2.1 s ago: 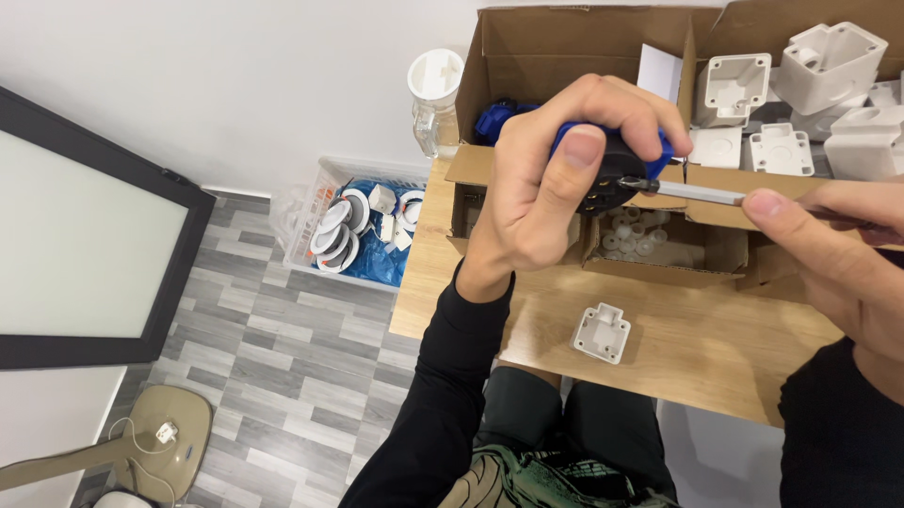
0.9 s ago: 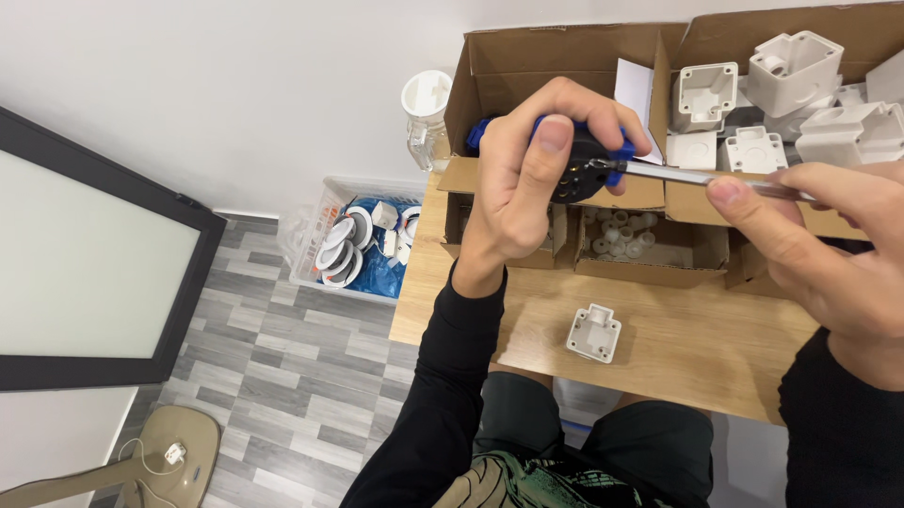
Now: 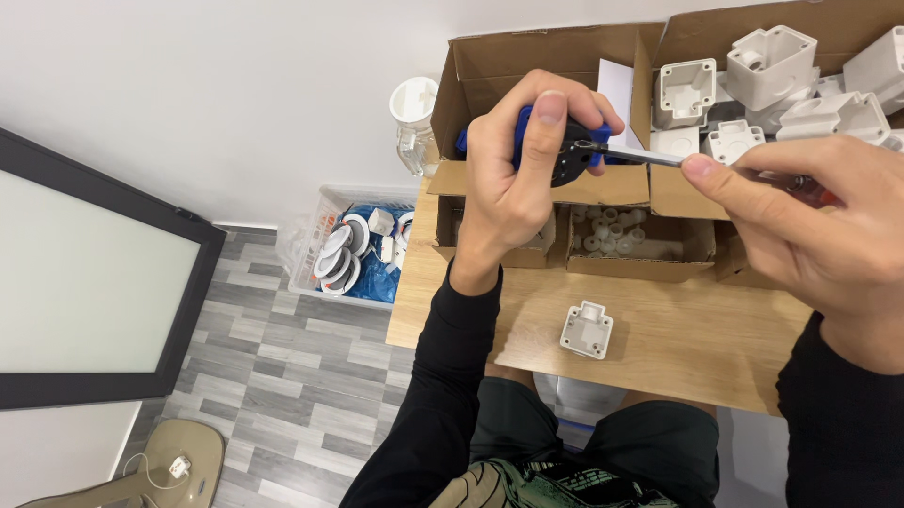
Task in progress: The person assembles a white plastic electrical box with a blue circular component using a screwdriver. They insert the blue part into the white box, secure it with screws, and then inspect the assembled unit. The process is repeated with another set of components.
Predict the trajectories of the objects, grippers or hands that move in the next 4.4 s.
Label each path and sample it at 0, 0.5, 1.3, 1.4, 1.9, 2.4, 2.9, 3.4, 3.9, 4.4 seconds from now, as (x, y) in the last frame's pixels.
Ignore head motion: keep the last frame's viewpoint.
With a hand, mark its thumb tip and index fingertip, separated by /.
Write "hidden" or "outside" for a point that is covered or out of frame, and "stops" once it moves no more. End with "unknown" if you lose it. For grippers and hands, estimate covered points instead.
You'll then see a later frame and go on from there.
blue and black flip-lid socket: (568, 145) (568, 148) (578, 151) (580, 154) (528, 147) (549, 159) (563, 157) (547, 201) (506, 193) (539, 190)
orange-handled screwdriver: (746, 172) (745, 176) (751, 171) (756, 175) (776, 177) (734, 198) (734, 186) (731, 219) (737, 223) (721, 222)
left hand: (555, 96)/(596, 126) (557, 99)/(599, 132) (567, 101)/(604, 134) (569, 106)/(605, 137) (500, 104)/(547, 122) (531, 117)/(577, 134) (556, 111)/(594, 140) (529, 172)/(574, 182) (480, 171)/(534, 179) (517, 159)/(572, 170)
right hand: (720, 155)/(697, 158) (721, 163)/(695, 166) (749, 152)/(703, 156) (760, 158)/(708, 155) (780, 200)/(740, 158) (744, 173)/(682, 181) (749, 159)/(683, 175) (711, 194)/(666, 214) (740, 236)/(672, 218) (723, 218)/(668, 218)

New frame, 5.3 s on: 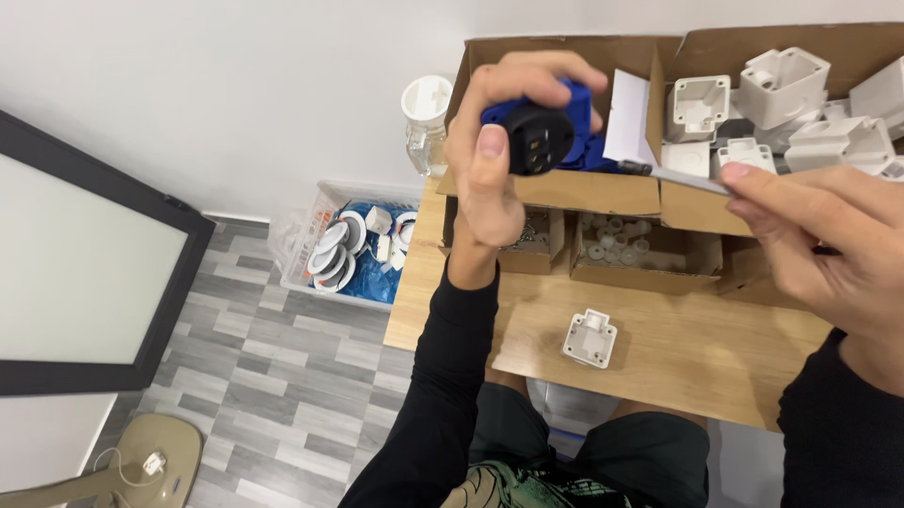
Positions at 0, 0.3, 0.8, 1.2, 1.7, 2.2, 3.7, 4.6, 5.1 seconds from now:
blue and black flip-lid socket: (538, 130) (562, 85) (600, 102) (615, 110) (691, 138) (707, 146) (707, 199) (702, 223) (697, 214)
orange-handled screwdriver: (756, 198) (783, 183) (820, 172) (824, 171) (805, 222) (766, 215) (897, 202) (829, 276) (808, 267)
left hand: (492, 131)/(558, 101) (550, 120)/(561, 34) (663, 155)/(609, 41) (668, 147)/(646, 40) (676, 156)/(729, 48) (704, 127)/(767, 70) (675, 132)/(777, 142) (697, 175)/(771, 136) (701, 171)/(773, 130)
right hand: (735, 192)/(736, 168) (759, 179)/(765, 154) (799, 166)/(826, 127) (804, 150)/(820, 132) (703, 201)/(748, 140) (694, 183)/(726, 138) (877, 217)/(782, 160) (679, 280)/(754, 177) (659, 260)/(754, 181)

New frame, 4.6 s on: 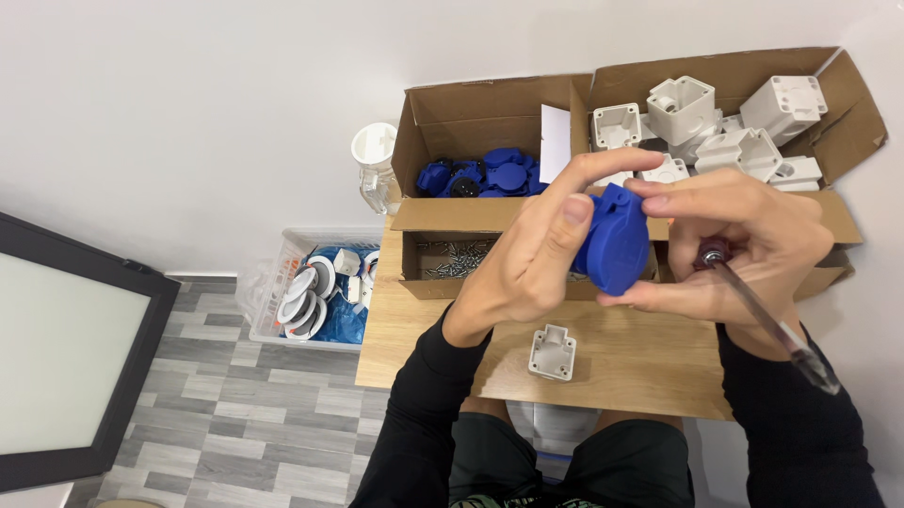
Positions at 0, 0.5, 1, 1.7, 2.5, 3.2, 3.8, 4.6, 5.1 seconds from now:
blue and black flip-lid socket: (613, 240) (609, 233) (602, 213) (601, 186) (609, 164) (567, 151) (458, 113) hidden hidden
orange-handled screwdriver: (727, 275) (710, 269) (689, 260) (703, 240) (717, 224) (682, 236) (587, 362) (596, 340) (690, 280)
white plastic electrical box: (552, 353) (552, 353) (552, 353) (552, 353) (552, 353) (552, 353) (552, 353) (551, 343) (618, 240)
left hand: (585, 202)/(654, 161) (591, 198)/(654, 156) (593, 190)/(630, 134) (635, 220)/(622, 136) (612, 200)/(612, 148) (568, 174)/(566, 157) (478, 109)/(466, 88) (523, 111)/(462, 59) (582, 182)/(588, 155)
right hand: (612, 293)/(650, 196) (591, 276)/(653, 199) (595, 250)/(636, 194) (644, 225)/(652, 143) (661, 198)/(658, 135) (609, 225)/(622, 166) (566, 407)/(519, 358) (570, 375)/(537, 329) (626, 302)/(630, 201)

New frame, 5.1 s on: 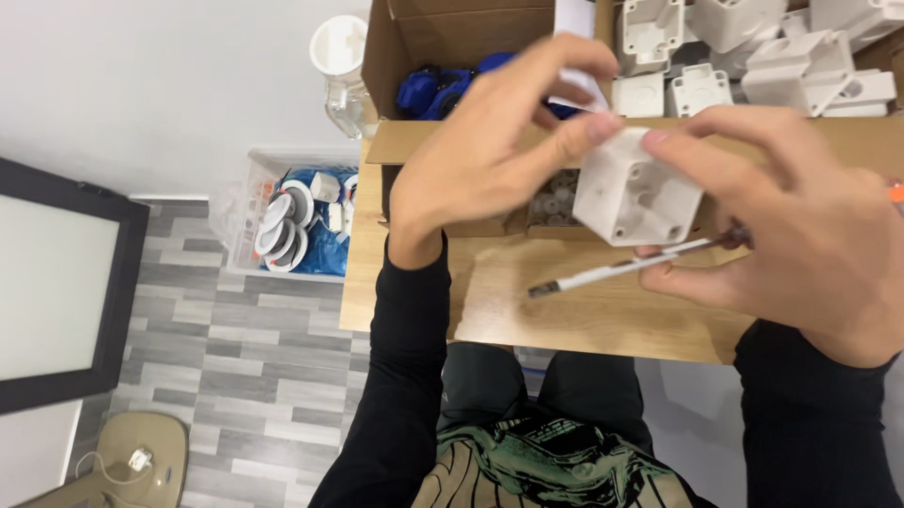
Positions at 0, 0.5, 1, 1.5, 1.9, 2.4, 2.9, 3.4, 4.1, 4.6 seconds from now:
orange-handled screwdriver: (720, 240) (780, 289) (790, 292) (784, 298) (766, 304) (752, 301) (727, 290) (769, 281) (784, 295) (782, 288)
white plastic electrical box: (638, 188) (687, 185) (683, 186) (688, 189) (699, 180) (695, 176) (693, 175) (696, 182) (636, 175) (660, 178)
left hand: (610, 120)/(618, 75) (660, 229)/(708, 68) (653, 252)/(694, 69) (648, 259)/(688, 69) (658, 257)/(700, 61) (667, 249)/(690, 61) (672, 265)/(689, 66) (662, 276)/(683, 66) (658, 309)/(636, 71) (674, 260)/(598, 148)
right hand: (637, 259)/(661, 138) (672, 258)/(771, 191) (681, 260)/(785, 208) (703, 255)/(734, 224) (675, 267)/(763, 120) (725, 214)/(696, 215) (693, 205)/(681, 215) (689, 253)/(799, 223) (656, 286)/(794, 238) (682, 221)/(804, 229)

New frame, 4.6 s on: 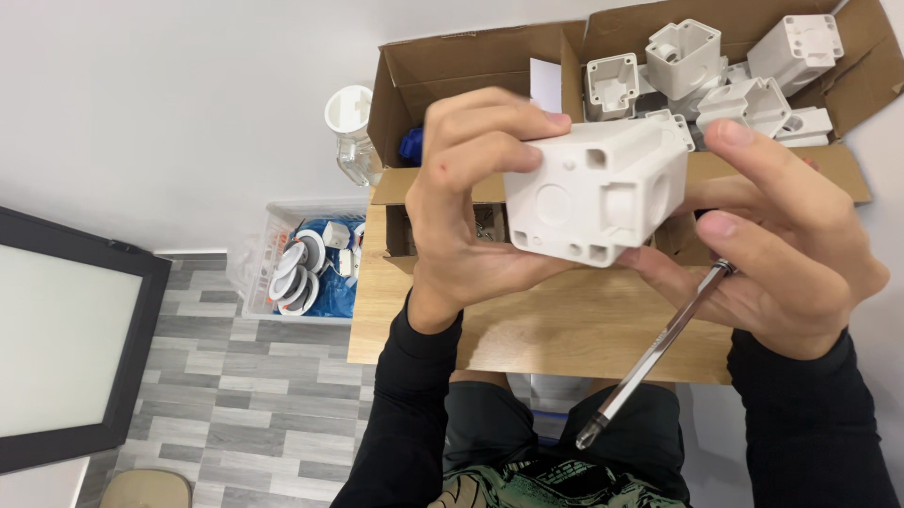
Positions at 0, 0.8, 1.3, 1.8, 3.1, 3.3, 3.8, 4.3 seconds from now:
orange-handled screwdriver: (715, 278) (707, 303) (706, 310) (707, 307) (712, 296) stops
white plastic electrical box: (596, 189) (639, 198) (639, 200) (635, 197) (636, 195) (629, 191) (637, 193) (637, 190)
left hand: (606, 248)/(534, 164) (615, 232)/(563, 199) (615, 220)/(563, 208) (625, 224)/(565, 211) (603, 198)/(578, 211) (596, 190)/(582, 204) (594, 198)/(574, 219) (575, 195)/(584, 205)
right hand: (635, 231)/(714, 223) (671, 221)/(677, 231) (659, 250)/(694, 148) (660, 246)/(699, 154) (645, 252)/(698, 159) (641, 244)/(695, 155) (646, 253)/(700, 163) (647, 248)/(703, 160)

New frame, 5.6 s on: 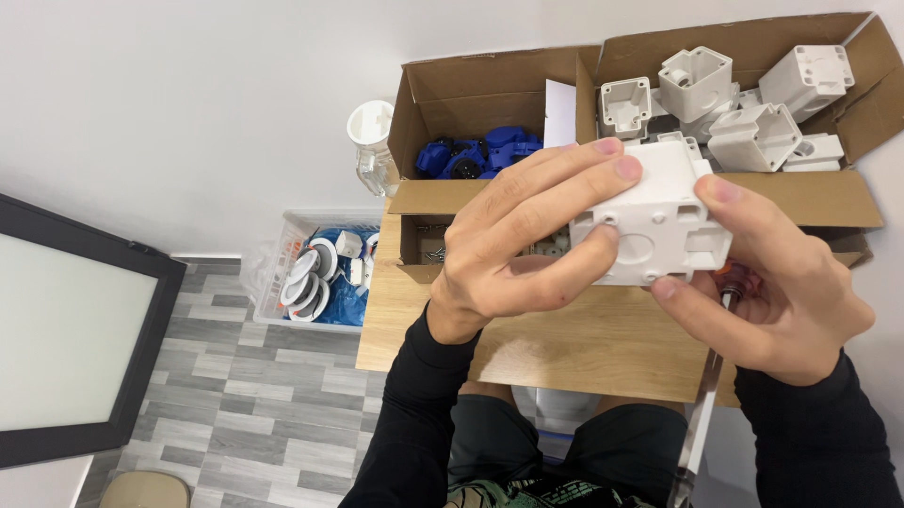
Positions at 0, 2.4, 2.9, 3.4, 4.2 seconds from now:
orange-handled screwdriver: (725, 313) (491, 343) (476, 333) (492, 327) (486, 348)
assembled white box with blue socket: (349, 244) hidden hidden (342, 263) (465, 430)
right hand: (656, 285)/(710, 191) (480, 360)/(464, 353) (477, 362)/(462, 353) (500, 340)/(473, 342) (503, 431)/(498, 371)

